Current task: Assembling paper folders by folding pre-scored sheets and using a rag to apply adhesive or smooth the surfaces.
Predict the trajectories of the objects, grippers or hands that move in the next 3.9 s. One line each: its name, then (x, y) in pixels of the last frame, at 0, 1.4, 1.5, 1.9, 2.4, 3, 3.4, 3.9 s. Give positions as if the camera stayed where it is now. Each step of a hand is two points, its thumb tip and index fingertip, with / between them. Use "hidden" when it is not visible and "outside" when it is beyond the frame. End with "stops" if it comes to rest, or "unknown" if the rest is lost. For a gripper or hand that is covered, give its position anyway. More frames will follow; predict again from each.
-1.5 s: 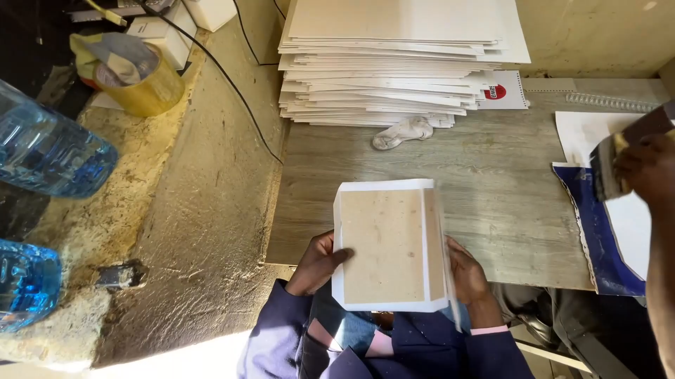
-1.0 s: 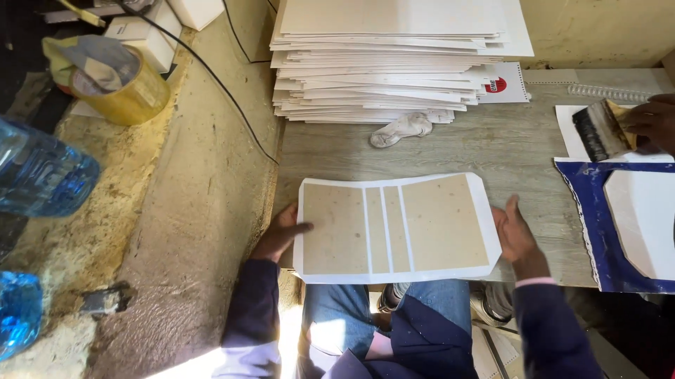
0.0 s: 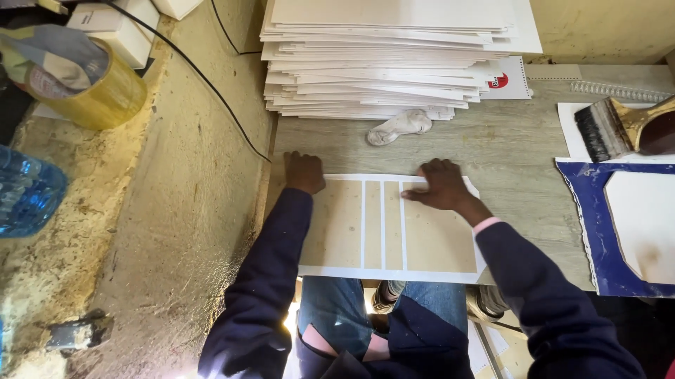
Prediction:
crumpled white rag: (399, 126) (399, 126) (399, 126) (399, 126) (399, 126) (399, 126) (387, 129) (469, 177)
left hand: (317, 178)/(315, 177) (377, 200)/(383, 190) (376, 202)/(379, 190) (362, 192)/(360, 185) (360, 189)/(357, 189) (355, 197)/(345, 177) (342, 194)/(343, 183) (340, 194)/(341, 178)
right hand: (406, 197)/(421, 177) (389, 199)/(405, 183) (389, 198)/(404, 186) (398, 199)/(414, 176) (413, 200)/(444, 179) (413, 201)/(438, 188) (373, 148)/(364, 135) (455, 185)/(456, 182)

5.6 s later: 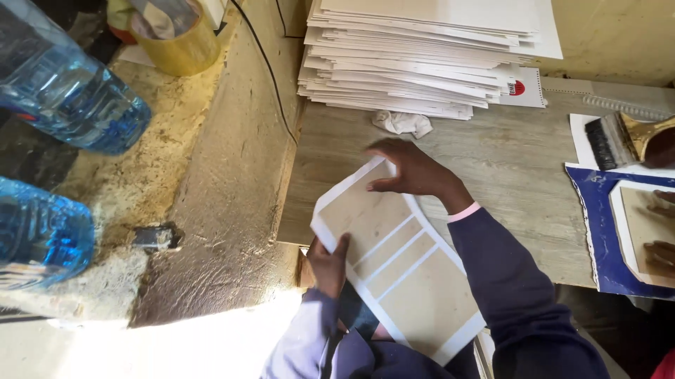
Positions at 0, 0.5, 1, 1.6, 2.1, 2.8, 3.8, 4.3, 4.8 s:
white paper-covered cardboard folder: (395, 259) (423, 215) (395, 196) (395, 205) stops
crumpled white rag: (402, 123) (402, 123) (402, 123) (402, 123) (402, 123) (402, 123) (366, 158) (421, 155) (390, 149)
left hand: (346, 238)/(339, 232) (377, 269)/(370, 253) (331, 164)/(323, 152) (386, 186)/(384, 177) (389, 183)/(389, 168) (374, 180)/(366, 171) (355, 172)/(354, 169) stops
right hand: (367, 190)/(363, 155) (443, 154)/(435, 138) (451, 165)/(458, 159) (391, 178)/(400, 157) (396, 183)/(399, 178) (407, 179)/(432, 159) (376, 169)/(381, 166) (432, 173)/(435, 171) (403, 169)/(401, 156)

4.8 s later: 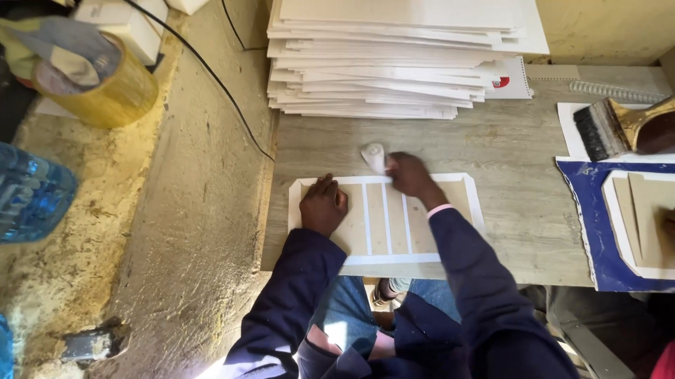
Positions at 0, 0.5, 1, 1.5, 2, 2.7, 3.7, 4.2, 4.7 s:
white paper-covered cardboard folder: (386, 218) (386, 219) (388, 217) (368, 274) (371, 260) (377, 245) (382, 254) (385, 258) (388, 252)
crumpled white rag: (376, 158) (307, 166) (381, 133) (404, 161) (403, 156) (431, 129) stops
left hand: (336, 190)/(337, 183) (345, 197)/(342, 194) (352, 280)/(335, 312) (304, 261)/(283, 255) (313, 181)/(317, 201) (324, 167)/(329, 160) (331, 178)/(332, 171) (340, 179)/(339, 176) (347, 172)/(348, 168)
right hand: (392, 177)/(388, 163) (322, 176)/(323, 173) (376, 163)/(396, 132) (409, 229)/(404, 233) (407, 173)/(401, 180) (414, 155)/(415, 149) (423, 162)/(421, 169) (432, 171)/(429, 174) (369, 190)/(377, 162)

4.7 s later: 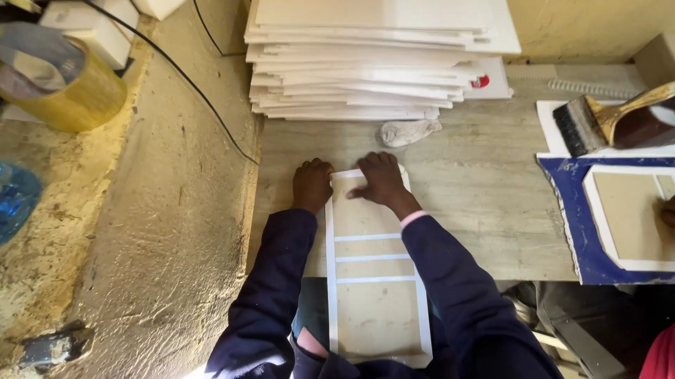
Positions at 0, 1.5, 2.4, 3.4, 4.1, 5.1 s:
crumpled white rag: (408, 132) (368, 170) (461, 126) stops
left hand: (329, 178)/(331, 175) (341, 197)/(345, 188) (313, 208)/(321, 200) (329, 191)/(331, 181) (325, 191)/(323, 181) (334, 180)/(336, 176)
right hand: (352, 195)/(358, 167) (357, 189)/(357, 189) (363, 311)/(360, 318) (425, 186)/(425, 180) (426, 186)/(421, 191) (420, 183)/(413, 177)

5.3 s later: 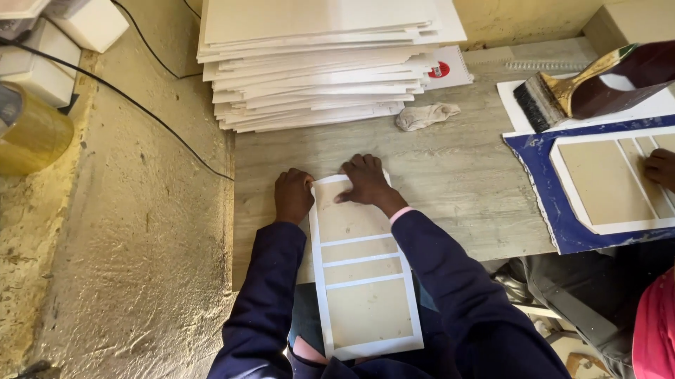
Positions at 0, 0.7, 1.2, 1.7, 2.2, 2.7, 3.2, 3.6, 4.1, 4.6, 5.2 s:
white paper-covered cardboard folder: (362, 260) (362, 259) (362, 257) (362, 261) (360, 259) (327, 234) (351, 195) stops
crumpled white rag: (426, 116) (426, 116) (410, 128) (399, 157) (438, 158) (442, 159) (452, 162) (410, 198) (381, 160) (381, 182) (379, 227)
left hand: (308, 185)/(310, 182) (324, 198)/(325, 187) (326, 195)/(328, 183) (320, 203)/(325, 193) (299, 282)/(305, 285) (312, 246)/(294, 209) (353, 246)/(357, 223) (339, 203)/(317, 184) (337, 203)/(316, 185) (339, 207)/(320, 187) (317, 203)/(307, 185)
right hand: (339, 199)/(345, 173) (340, 201)/(363, 176) (378, 138)/(374, 137) (386, 178)/(383, 177) (420, 172)/(422, 174) (417, 174)/(420, 170) (469, 171)/(467, 169) (380, 210)/(380, 215) (357, 167)/(355, 172) (353, 189)/(351, 193) (351, 243)/(348, 244)

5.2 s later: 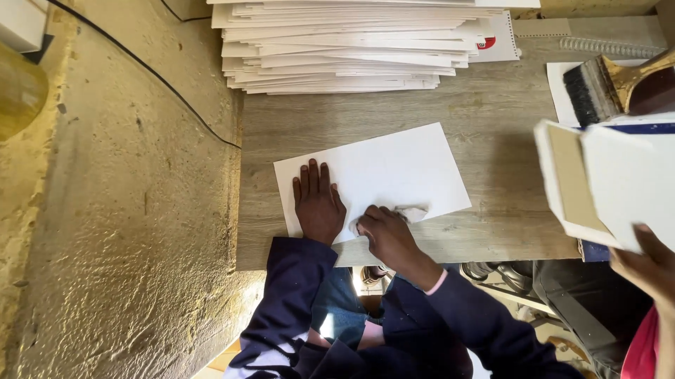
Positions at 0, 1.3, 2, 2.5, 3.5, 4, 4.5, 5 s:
white paper-covered cardboard folder: (371, 183) (374, 205) (374, 205) (374, 205) (371, 212) (371, 216) (378, 213) (371, 219)
crumpled white rag: (399, 216) (434, 205) (431, 211) (390, 210) (484, 208) (402, 169) (335, 179) (438, 178)
left hand: (334, 185)/(324, 164) (334, 202)/(326, 180) (335, 202)/(327, 180) (332, 202)/(326, 181) (335, 210)/(328, 188) (416, 237)/(406, 208) (414, 238)/(408, 206) (330, 238)/(328, 211)
right hand: (367, 231)/(364, 231) (410, 202)/(408, 204) (401, 207)/(399, 213) (361, 218)/(360, 221) (459, 195)/(457, 196) (372, 167)/(376, 166) (306, 192)/(307, 194) (406, 175)/(409, 175)

